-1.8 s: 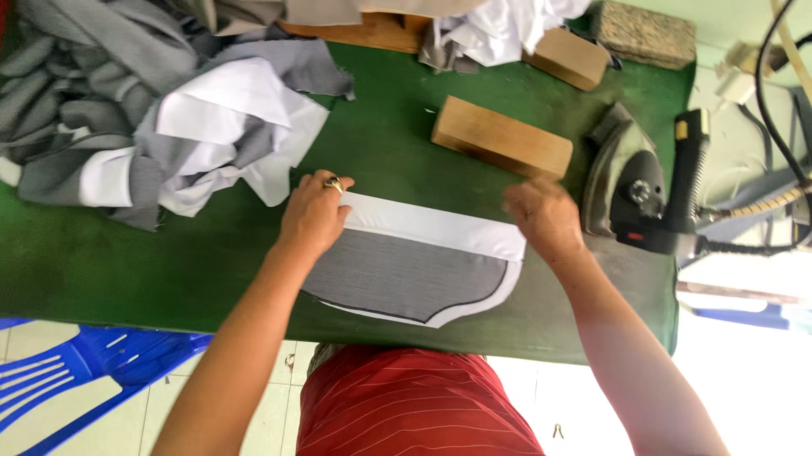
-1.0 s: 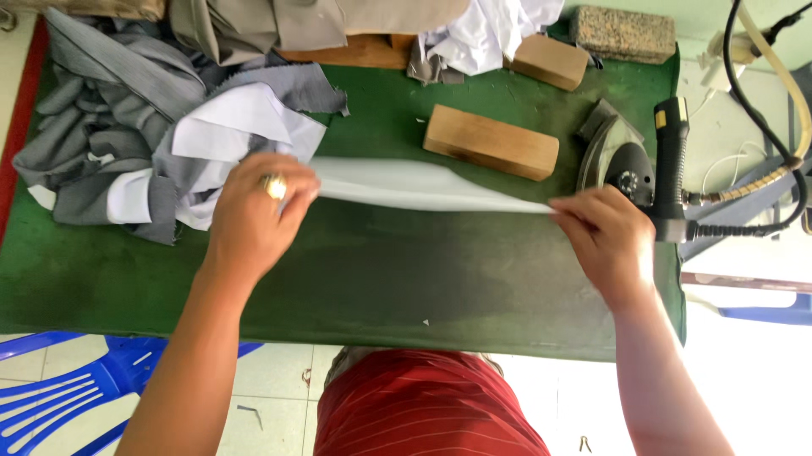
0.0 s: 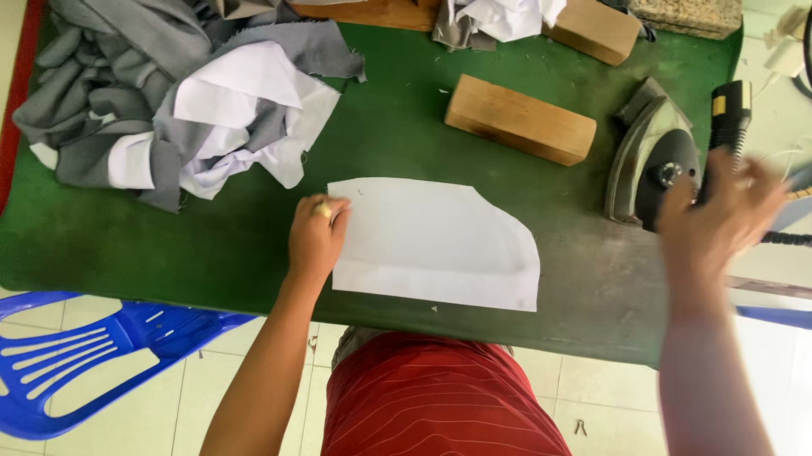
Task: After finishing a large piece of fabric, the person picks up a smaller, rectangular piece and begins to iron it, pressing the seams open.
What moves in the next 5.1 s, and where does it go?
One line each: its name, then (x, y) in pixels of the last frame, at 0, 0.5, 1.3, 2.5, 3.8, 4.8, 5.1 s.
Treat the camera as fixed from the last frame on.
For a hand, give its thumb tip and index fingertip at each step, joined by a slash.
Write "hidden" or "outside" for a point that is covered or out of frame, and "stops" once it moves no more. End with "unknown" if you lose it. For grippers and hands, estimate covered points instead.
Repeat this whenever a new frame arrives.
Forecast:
steam iron with black handle: (666, 171) (662, 186) (415, 267) (500, 284) (385, 196) (386, 243) (398, 270)
left hand: (347, 210)/(346, 204) (331, 191)/(341, 191) (341, 282)/(299, 243) (407, 267)/(388, 219) (370, 258)/(333, 224) (374, 322)/(351, 283) (329, 316)/(297, 284)
right hand: (695, 183)/(709, 158) (686, 127)/(683, 164) (362, 293)/(400, 278) (473, 281)/(511, 282) (315, 202)/(358, 182) (315, 274)/(363, 253) (328, 309)/(381, 286)

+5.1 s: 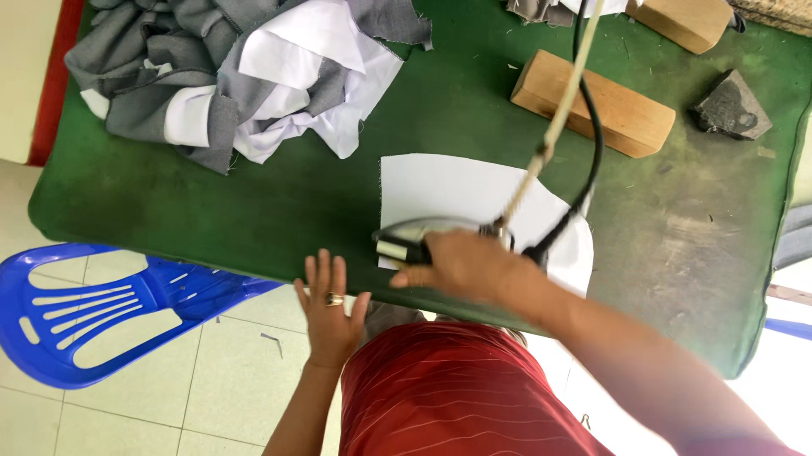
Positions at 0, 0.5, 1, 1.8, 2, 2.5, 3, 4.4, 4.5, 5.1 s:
steam iron with black handle: (457, 253) (448, 283) (559, 306) (545, 259) (545, 230) (566, 207) (642, 268) (728, 181) stops
long wooden block: (594, 104) (594, 104) (594, 104) (594, 104) (594, 104) (594, 104) (594, 104) (473, 228) (445, 226) (506, 281)
left hand: (370, 294)/(341, 259) (362, 263)/(346, 223) (423, 277)/(407, 231) (465, 207)/(451, 160) (465, 206)/(450, 162) (465, 206)/(453, 160) (463, 208)/(453, 161) (338, 207)/(319, 175) (332, 211)/(316, 179) (438, 221)/(424, 179)
right hand: (389, 288)/(436, 269) (391, 314)/(429, 297) (529, 343)/(557, 331) (522, 245)/(552, 256) (520, 207)/(554, 223) (547, 163)/(572, 195) (632, 228)/(648, 260) (464, 248)/(458, 220) (432, 246)/(425, 216) (497, 301)/(496, 269)

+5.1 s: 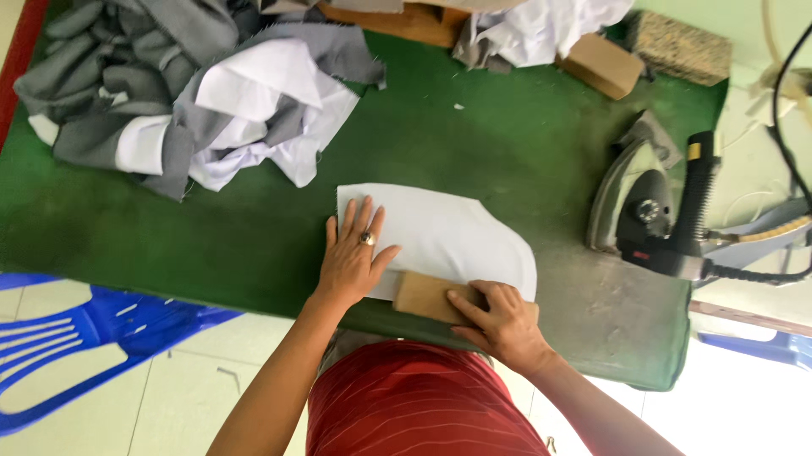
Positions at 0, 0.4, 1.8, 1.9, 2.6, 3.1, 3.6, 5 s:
large curved gray and white fabric piece: (436, 244) (436, 244) (432, 251) (431, 251) (433, 251) (436, 249) (429, 247) outside
long wooden block: (462, 304) (501, 210) (545, 156) stops
left hand: (397, 248)/(383, 209) (398, 236)/(381, 197) (332, 281)/(341, 278) (331, 290)/(343, 275) (349, 227)/(334, 207) (347, 248)/(336, 245) (333, 249)/(325, 249) outside
right hand: (454, 324)/(451, 293) (488, 230)/(499, 198) (502, 297)/(494, 289) (506, 306)/(495, 288) (531, 264)/(549, 262) (516, 249)/(536, 248) (510, 256)/(517, 266) outside

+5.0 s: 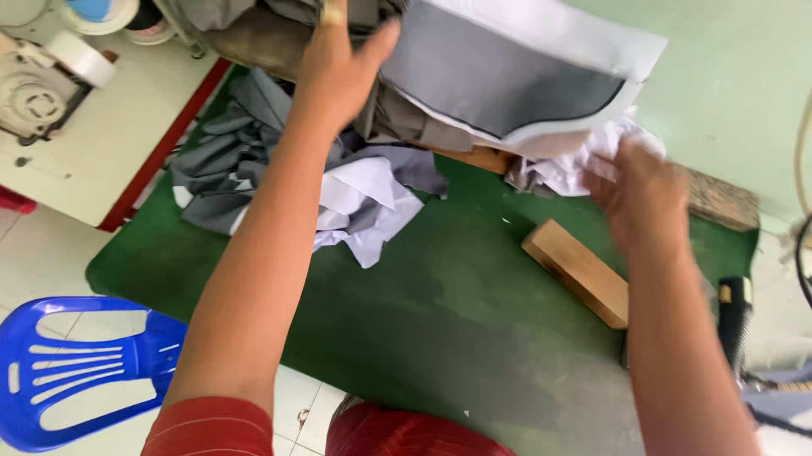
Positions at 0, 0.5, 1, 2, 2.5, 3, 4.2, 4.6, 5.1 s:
large curved gray and white fabric piece: (514, 70) (485, 101) (485, 101) hidden hidden hidden hidden hidden hidden
steam iron with black handle: (723, 336) (723, 336) (723, 336) (723, 336) (723, 336) (663, 406) (390, 345) (431, 362) (463, 371)
small rectangular white fabric piece: (362, 187) (354, 188) (487, 379) (463, 360) (478, 359) (475, 364) (464, 351) stops
left hand: (392, 28)/outside (328, 186)/(325, 180) (481, 355)/(494, 343) (400, 329)/(398, 307) (404, 319)/(390, 291) (388, 346)/(374, 329) (316, 348)/(307, 344) (333, 346)/(325, 333) (458, 412)/(443, 377)
right hand: (620, 142)/(610, 139) (472, 343)/(474, 331) (490, 368)/(492, 359) (498, 400)/(503, 397) (710, 324)/(764, 328) (666, 362)/(679, 416) (341, 353)/(365, 342) (372, 375)/(403, 359) (411, 375)/(446, 371)

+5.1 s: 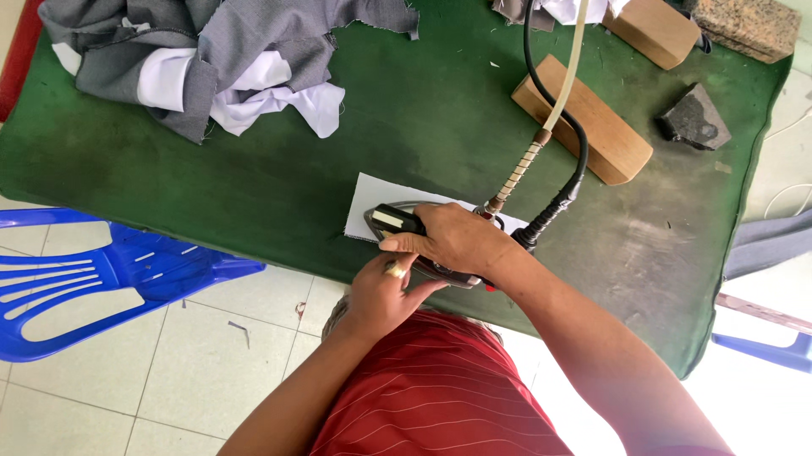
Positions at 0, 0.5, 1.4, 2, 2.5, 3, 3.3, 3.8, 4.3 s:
steam iron with black handle: (441, 238) (435, 236) (477, 256) (531, 279) (482, 255) (423, 217) (391, 201) (425, 218) (385, 228)
left hand: (440, 284)/(422, 251) (437, 271)/(428, 248) (387, 275)/(369, 227) (381, 274)/(366, 225) (380, 276)/(369, 225) (351, 268)/(320, 226) (334, 261)/(297, 229) (342, 235)/(299, 205) (283, 241)/(262, 206)
right hand: (383, 247)/(424, 244) (371, 244)/(412, 237) (423, 280)/(459, 267) (499, 300)/(525, 289) (444, 278)/(467, 260) (370, 232)/(390, 219) (340, 218)/(359, 198) (369, 233)/(393, 213) (336, 243)/(358, 230)

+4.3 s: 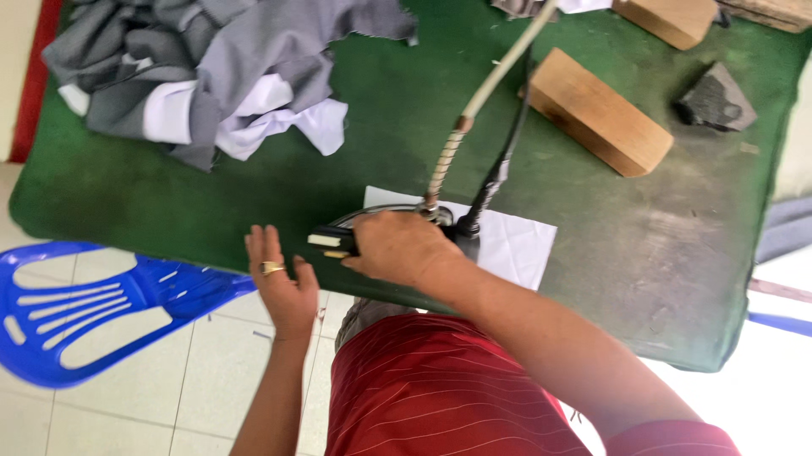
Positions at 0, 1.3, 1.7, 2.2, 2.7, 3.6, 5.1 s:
steam iron with black handle: (396, 241) (566, 261) (562, 235) (554, 254) (488, 264) (601, 274) (439, 263)
long wooden block: (598, 111) (530, 110) (432, 251) (356, 247) (291, 236) (473, 262) (299, 231)
left hand: (297, 260)/(273, 228) (526, 146)/(554, 88) (435, 280)/(453, 243) (363, 272)/(381, 232) (312, 255)/(305, 206) (471, 293)/(497, 257) (323, 233)/(298, 195)
right hand: (348, 263)/(369, 246) (542, 234)/(569, 249) (543, 219)/(564, 218) (504, 265)/(520, 247) (441, 282)/(461, 263) (578, 255)/(604, 261) (381, 281)/(420, 267)

